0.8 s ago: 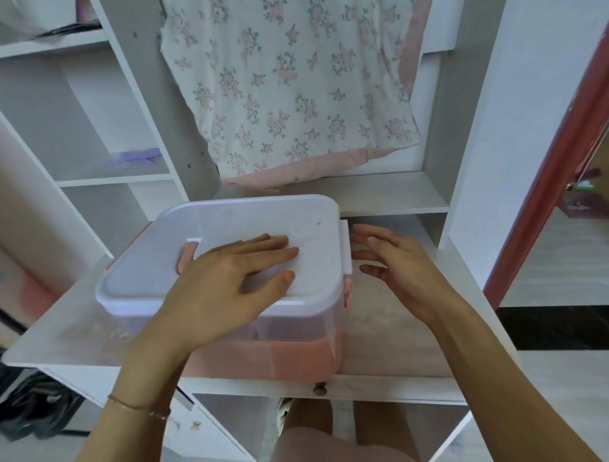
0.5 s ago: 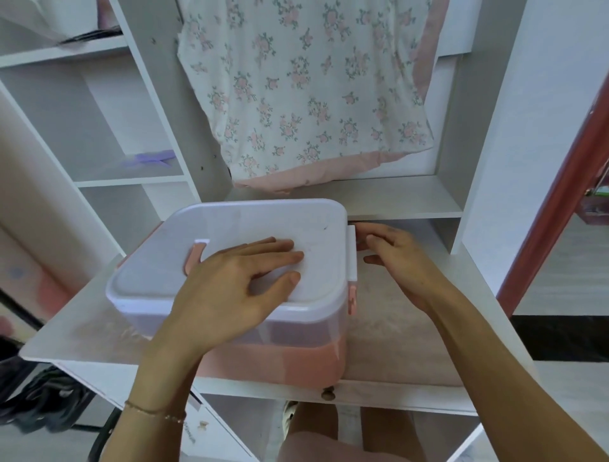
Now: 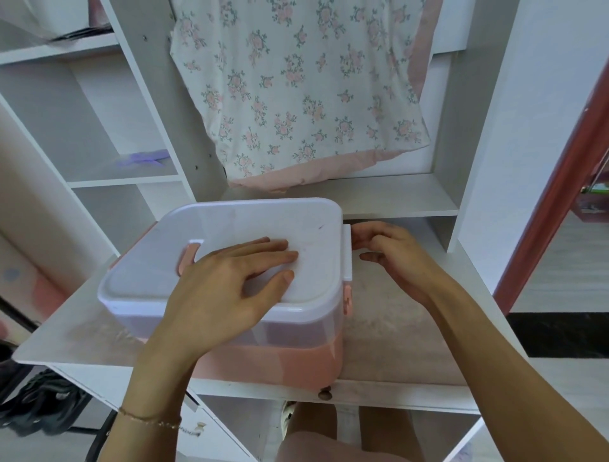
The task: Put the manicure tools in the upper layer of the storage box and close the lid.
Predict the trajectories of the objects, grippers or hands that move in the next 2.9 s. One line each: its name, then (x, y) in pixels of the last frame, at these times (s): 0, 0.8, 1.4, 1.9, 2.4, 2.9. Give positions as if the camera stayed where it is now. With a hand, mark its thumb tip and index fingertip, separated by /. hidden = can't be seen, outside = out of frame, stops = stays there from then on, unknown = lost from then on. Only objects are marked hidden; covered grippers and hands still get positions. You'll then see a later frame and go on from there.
left hand: (289, 272)/(304, 250) (341, 300)/(323, 268) (341, 292)/(323, 265) (377, 286)/(323, 269) (348, 270)/(324, 269) (308, 272)/(297, 261)
right hand: (368, 245)/(342, 233) (352, 261)/(338, 248) (362, 245)/(353, 238) (354, 238)/(350, 225) (358, 246)/(347, 223) (346, 278)/(345, 243)

